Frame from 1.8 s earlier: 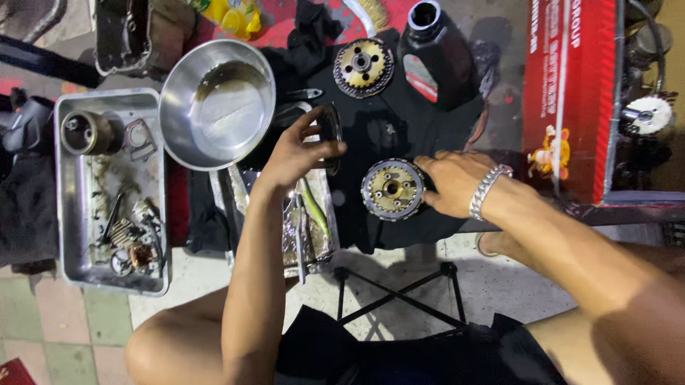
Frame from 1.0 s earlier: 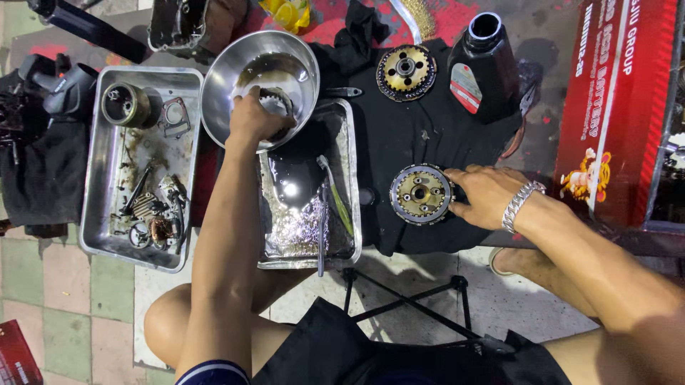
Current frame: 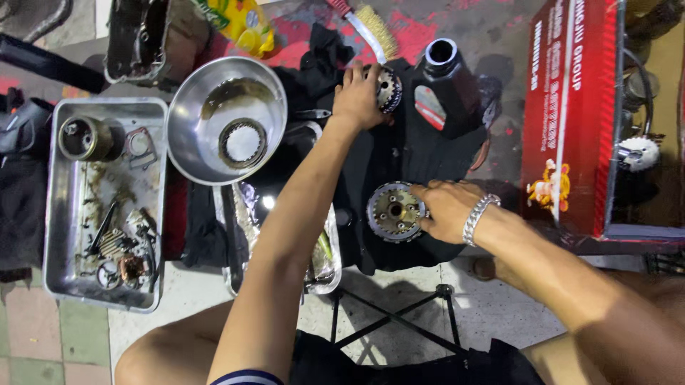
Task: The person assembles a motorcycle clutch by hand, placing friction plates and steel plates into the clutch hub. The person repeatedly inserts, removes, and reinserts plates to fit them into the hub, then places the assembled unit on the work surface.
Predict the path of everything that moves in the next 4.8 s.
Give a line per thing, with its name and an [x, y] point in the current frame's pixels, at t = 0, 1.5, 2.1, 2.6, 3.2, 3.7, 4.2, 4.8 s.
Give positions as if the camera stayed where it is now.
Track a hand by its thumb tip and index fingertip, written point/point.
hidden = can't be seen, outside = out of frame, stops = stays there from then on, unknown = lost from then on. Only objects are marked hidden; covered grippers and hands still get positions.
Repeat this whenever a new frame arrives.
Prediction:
stack of black friction plates: [377, 90] [419, 212] [433, 238] [424, 232] [474, 208] [477, 206] stops
left hand: [389, 124]/[376, 61] [428, 265]/[407, 173] [425, 284]/[393, 204] [425, 278]/[388, 201] [400, 238]/[392, 170] [384, 238]/[396, 171] [388, 238]/[396, 169] [411, 238]/[390, 171]
right hand: [423, 222]/[412, 186] [449, 188]/[405, 191] [475, 219]/[422, 209] [456, 221]/[409, 220] [497, 212]/[460, 206] stops

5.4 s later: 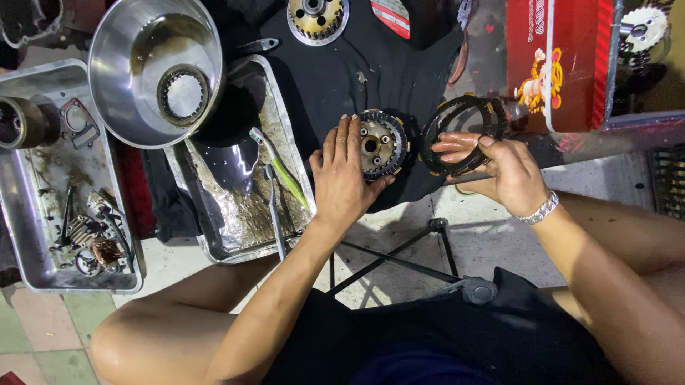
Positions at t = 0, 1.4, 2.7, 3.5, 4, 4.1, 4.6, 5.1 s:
stack of black friction plates: [463, 135] [462, 137] [462, 138] [460, 136] [451, 116] [452, 114] [400, 147] [398, 145]
single black friction plate: [374, 144] [372, 145] [374, 147] [367, 151] [357, 148] stops
left hand: [391, 182]/[352, 119] [385, 184]/[353, 115] [384, 183]/[351, 117] [379, 191]/[334, 125] [362, 185]/[323, 132] [356, 179]/[325, 136] [352, 164]/[357, 150] [346, 167]/[348, 149]
right hand: [487, 139]/[448, 138] [484, 141]/[446, 139] [484, 139]/[445, 140] [455, 176]/[441, 140] [463, 128]/[437, 126] [463, 120]/[438, 120] [432, 158]/[396, 162] [435, 163]/[400, 160]

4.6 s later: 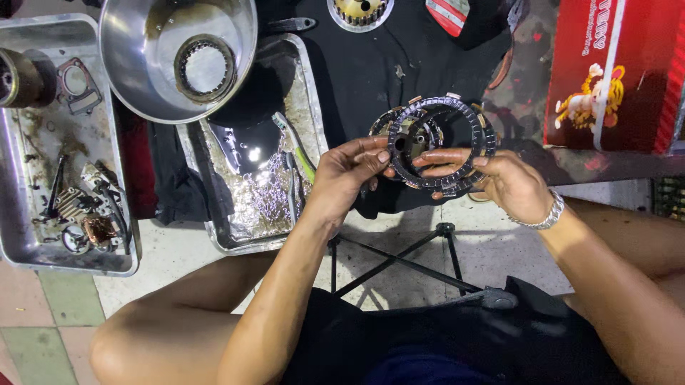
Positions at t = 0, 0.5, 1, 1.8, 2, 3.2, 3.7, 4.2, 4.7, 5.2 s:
stack of black friction plates: [441, 144] [441, 143] [452, 130] [455, 131] [453, 131] [447, 130] [447, 133] [450, 128] [344, 76] [300, 91]
left hand: [387, 157]/[390, 143] [385, 160]/[386, 140] [410, 199]/[423, 179] [407, 197]/[414, 183] [407, 197]/[414, 185] [387, 177]/[386, 168] [403, 194]/[410, 181] [383, 157]/[384, 148] [323, 93]/[325, 110] [282, 108]/[286, 120]
right hand: [478, 160]/[432, 160] [479, 166]/[435, 158] [486, 156]/[442, 138] [475, 176]/[441, 166] [475, 177]/[441, 168] [462, 175]/[430, 164] [466, 179]/[434, 163] [471, 176]/[438, 163] [462, 137]/[455, 114] [402, 180]/[407, 101]

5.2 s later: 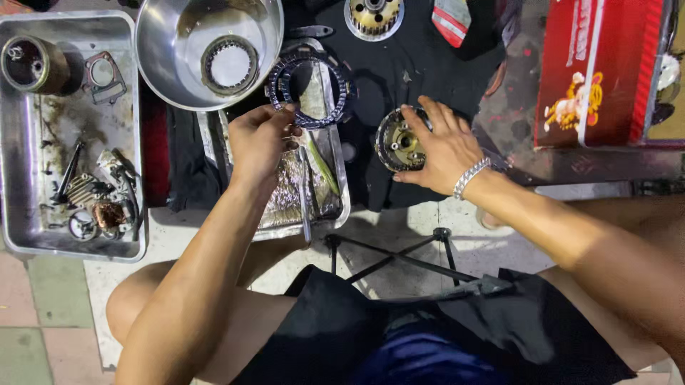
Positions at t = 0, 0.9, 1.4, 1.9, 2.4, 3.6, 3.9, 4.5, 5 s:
stack of black friction plates: [309, 90] [317, 77] [324, 73] [318, 65] [316, 65] [317, 69] stops
single black friction plate: [410, 139] [395, 135] [401, 140] stops
left hand: [291, 106]/[294, 116] [295, 93]/[299, 97] [299, 87]/[302, 89] stops
right hand: [399, 179]/[406, 106] [398, 178]/[393, 112] [401, 175]/[398, 110] [405, 174]/[400, 106] [402, 175]/[409, 106] [416, 178]/[413, 107] [406, 174]/[415, 104] [407, 175]/[423, 106] [413, 173]/[417, 106]

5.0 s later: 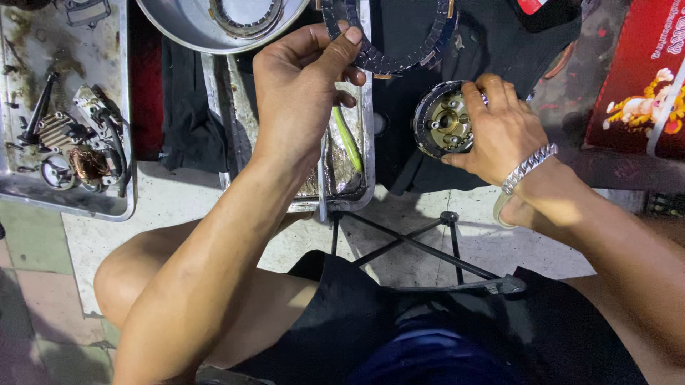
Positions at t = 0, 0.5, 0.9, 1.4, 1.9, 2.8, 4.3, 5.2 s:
stack of black friction plates: [389, 17] [386, 20] [390, 21] [389, 21] [386, 14] [402, 8] outside [385, 37]
left hand: [355, 35]/[358, 38] [354, 33]/[357, 38] [357, 33]/[358, 35] [355, 36]/[355, 39] [352, 33]/[355, 36] [352, 48]/[351, 53] [356, 40]/[354, 39] [366, 47]/[360, 61]
right hand: [449, 161]/[469, 83] [446, 161]/[469, 83] [442, 161]/[470, 83] [421, 166]/[457, 84] [423, 162]/[477, 74] [475, 94]/[475, 95] [437, 162]/[450, 77] [441, 163]/[439, 84]

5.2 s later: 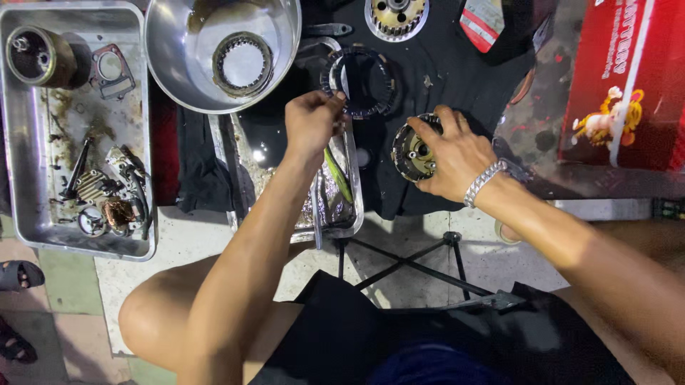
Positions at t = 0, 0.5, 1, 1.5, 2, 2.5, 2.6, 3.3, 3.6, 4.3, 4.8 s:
left hand: [344, 92]/[341, 103] [339, 105]/[315, 77] [409, 188]/[388, 131] [408, 188]/[384, 145] [399, 161]/[388, 156] [389, 158]/[385, 159] [388, 157]/[385, 159] [388, 156]/[384, 158] [388, 154]/[384, 158] [388, 141]/[379, 150] [386, 139]/[378, 145]
right hand: [421, 186]/[409, 118] [420, 186]/[424, 106] [425, 188]/[416, 114] [418, 186]/[413, 109] [422, 183]/[414, 108] [458, 131]/[459, 131] [462, 131]/[456, 127] [459, 142]/[459, 143] [460, 143]/[461, 142] [457, 152]/[460, 153] [453, 152]/[456, 153]

